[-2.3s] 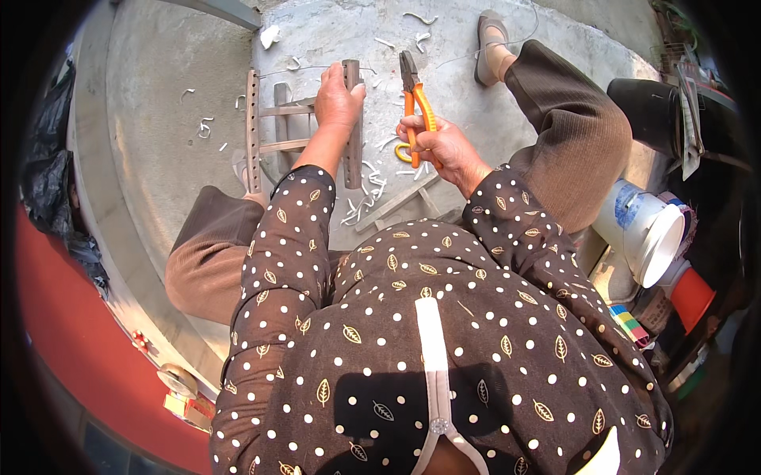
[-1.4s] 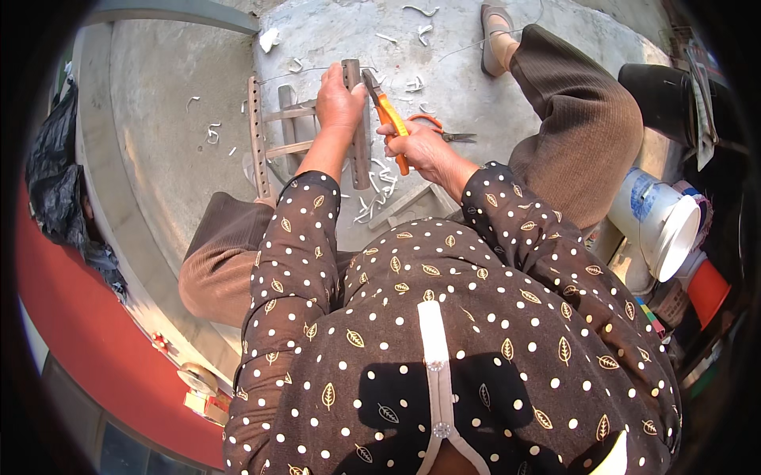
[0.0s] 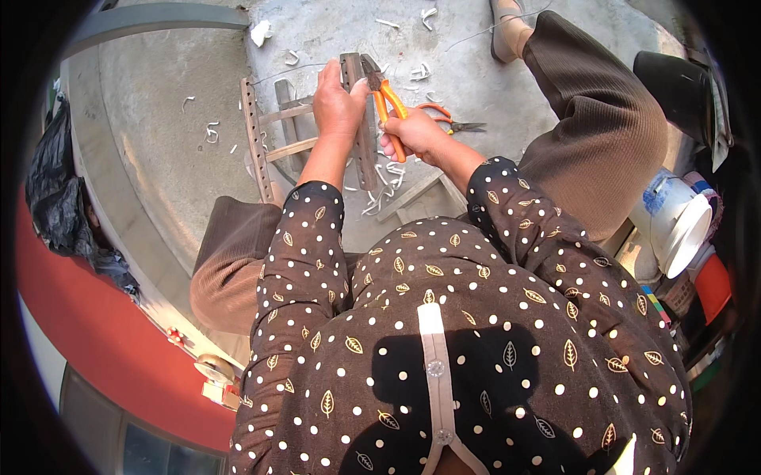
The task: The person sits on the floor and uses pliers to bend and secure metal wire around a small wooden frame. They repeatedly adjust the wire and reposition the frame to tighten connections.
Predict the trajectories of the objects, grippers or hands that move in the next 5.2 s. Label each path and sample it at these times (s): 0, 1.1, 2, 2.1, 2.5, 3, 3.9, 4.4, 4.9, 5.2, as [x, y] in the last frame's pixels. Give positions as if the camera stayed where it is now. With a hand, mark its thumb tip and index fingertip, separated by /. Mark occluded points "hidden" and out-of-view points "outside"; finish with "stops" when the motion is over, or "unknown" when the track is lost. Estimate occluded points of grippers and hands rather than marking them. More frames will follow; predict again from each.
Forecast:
orange-handled pliers: [382, 94] [371, 97] [378, 98] [378, 98] [375, 104] [387, 107] [383, 111] [377, 106] [384, 90] [402, 76]
right hand: [383, 125]/[381, 129] [376, 142]/[396, 109] [390, 132]/[407, 110] [389, 133]/[405, 110] [390, 133]/[395, 119] [398, 131]/[377, 130] [395, 135]/[373, 136] [386, 135]/[381, 127] [408, 115]/[411, 121] [431, 93]/[427, 89]

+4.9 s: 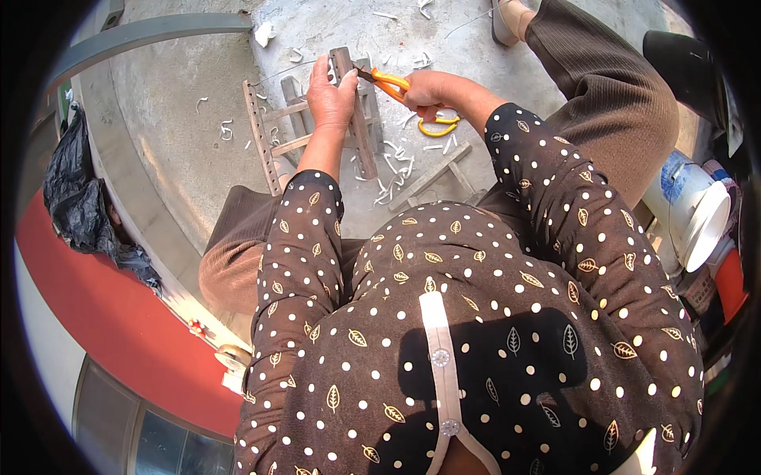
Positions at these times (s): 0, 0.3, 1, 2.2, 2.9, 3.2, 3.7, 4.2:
orange-handled pliers: [385, 81] [402, 66] [448, 72] stops
wooden folding stool frame: [302, 125] [299, 128] [325, 127] [353, 119] [362, 114] [352, 125] [325, 143] [327, 162]
thin metal wire: [295, 65] [293, 70] [286, 76] [319, 68] [330, 66] [318, 75] [280, 99] [294, 137]
left hand: [354, 75]/[325, 59] [353, 77]/[324, 60] [330, 88]/[301, 69] [315, 123]/[314, 133] [323, 123]/[320, 132] [315, 131]/[314, 140] [287, 138]/[261, 150] [285, 132]/[265, 118]
right hand: [410, 103]/[414, 109] [432, 80]/[429, 77] [349, 68]/[352, 68] [365, 56]/[383, 64] [382, 53]/[400, 64] [364, 67]/[384, 76] [318, 126]/[332, 109] [299, 138]/[302, 133]

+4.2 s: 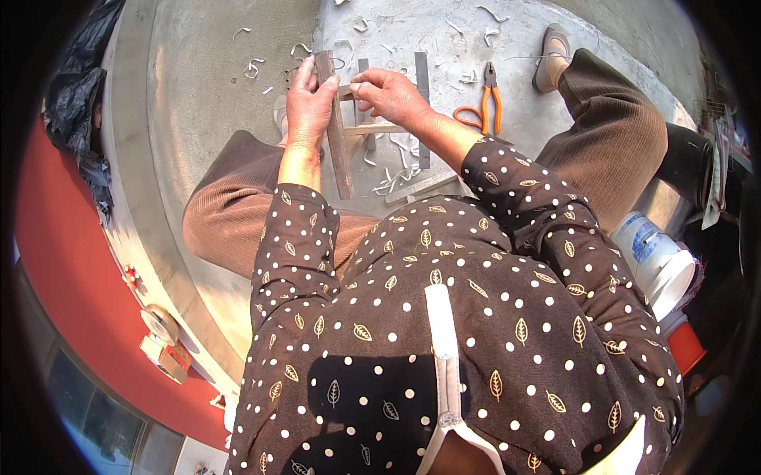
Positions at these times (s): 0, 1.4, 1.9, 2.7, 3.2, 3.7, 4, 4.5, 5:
orange-handled pliers: [491, 94] [491, 94] [491, 94] [492, 108] [484, 72] [418, 118] [410, 131] [470, 131] [435, 129]
thin metal wire: [341, 87] [351, 85] [342, 88] [322, 97] [336, 79] [342, 69] [344, 68] stops
left hand: [337, 76]/[318, 57] [346, 111]/[331, 78] [331, 108]/[315, 79] [318, 116]/[300, 92] [330, 95]/[315, 70] [335, 86]/[325, 61] stops
right hand: [350, 89]/[350, 87] [359, 95]/[365, 93] [463, 75]/[473, 79] [481, 137]/[495, 140] [495, 84]/[479, 88] [434, 153]/[428, 136] [434, 163]/[429, 153] [450, 160]/[464, 181] [438, 158]/[438, 146]

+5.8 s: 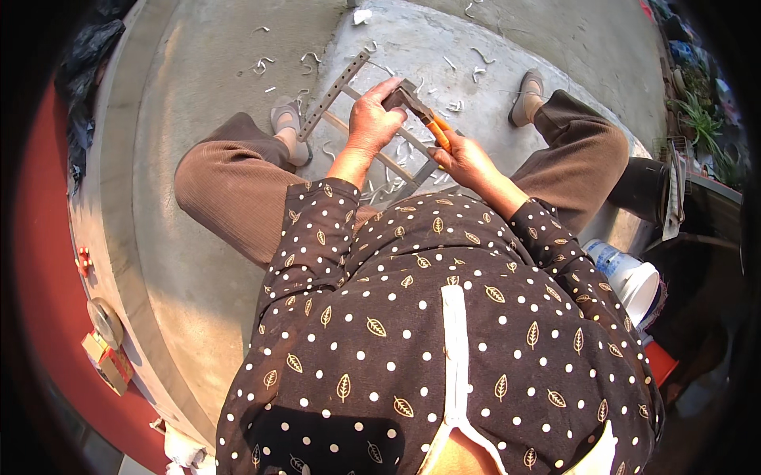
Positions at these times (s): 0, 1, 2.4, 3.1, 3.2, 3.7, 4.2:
thin metal wire: [383, 67] [376, 65] [367, 64] [356, 64] stops
left hand: [398, 109]/[398, 82] [398, 92]/[388, 78] [371, 76]/[378, 73] [374, 98]/[369, 71] [375, 99]/[369, 72] [380, 99]/[372, 73] [385, 101]/[375, 74]
right hand: [431, 152]/[433, 139] [430, 150]/[438, 146] [438, 153]/[435, 144] [434, 158]/[430, 146] [432, 157]/[428, 145] [427, 159]/[424, 151] [425, 158]/[427, 157]

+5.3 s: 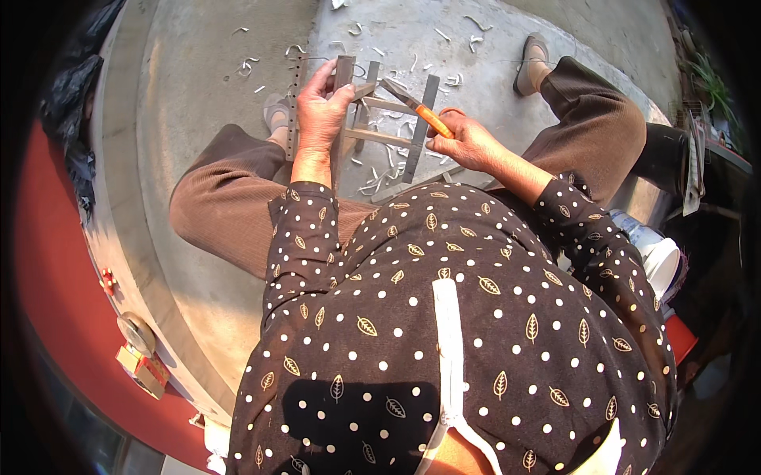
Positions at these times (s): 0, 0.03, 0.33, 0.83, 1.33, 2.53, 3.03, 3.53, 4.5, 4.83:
orange-handled pliers: [424, 112] [421, 111] [402, 108] [392, 104] [384, 101] [421, 92] [426, 85] [438, 98] [433, 126] [439, 116]
thin metal wire: [319, 58] [317, 58] [318, 58] [317, 57] [308, 59] [339, 60] [344, 59] [348, 62] [356, 58] [339, 56]
left hand: [351, 87]/[339, 61] [350, 87]/[339, 61] [350, 86]/[337, 60] [349, 84]/[338, 59] [343, 79]/[330, 57] [363, 90]/[351, 67] [366, 95]/[354, 69] [366, 100]/[357, 74] [377, 94]/[370, 68] [366, 87]/[356, 64]
right hand: [433, 147]/[435, 140] [429, 146]/[429, 136] [408, 142]/[410, 128] [396, 138]/[401, 124] [385, 135]/[399, 119] [440, 117]/[442, 107] [460, 100]/[448, 85] [468, 117]/[453, 115] [445, 158]/[438, 146] [443, 146]/[440, 142]

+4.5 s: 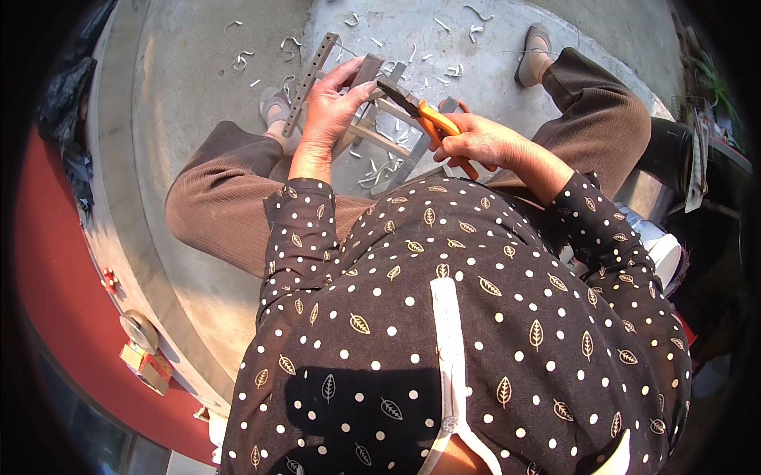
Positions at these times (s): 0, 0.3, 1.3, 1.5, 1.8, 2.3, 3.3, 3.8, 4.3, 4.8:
orange-handled pliers: [430, 119] [437, 109] [393, 117] [391, 109] [390, 106] [391, 103] [387, 110] [384, 104] [432, 82] [426, 95]
wooden folding stool frame: [361, 126] [356, 124] [351, 118] stops
thin metal wire: [348, 50] [331, 48] [310, 54] [311, 54] [311, 55] [313, 55] [313, 54] [312, 54] [307, 52] [326, 50]
left hand: [371, 87]/[364, 60] [359, 79]/[349, 56] [353, 71]/[336, 51] [354, 71]/[338, 53] [355, 72]/[339, 54] [358, 73]/[341, 55] [358, 72]/[339, 54] [357, 71]/[338, 54] [348, 71]/[332, 52] [383, 74]/[364, 52]
right hand: [444, 153]/[436, 140] [441, 140]/[439, 135] [399, 114]/[376, 129] [399, 104]/[372, 124] [398, 93]/[373, 110] [395, 88]/[372, 106] [394, 105]/[367, 126] [390, 101]/[361, 122] [443, 119]/[441, 101] [432, 129]/[431, 120]

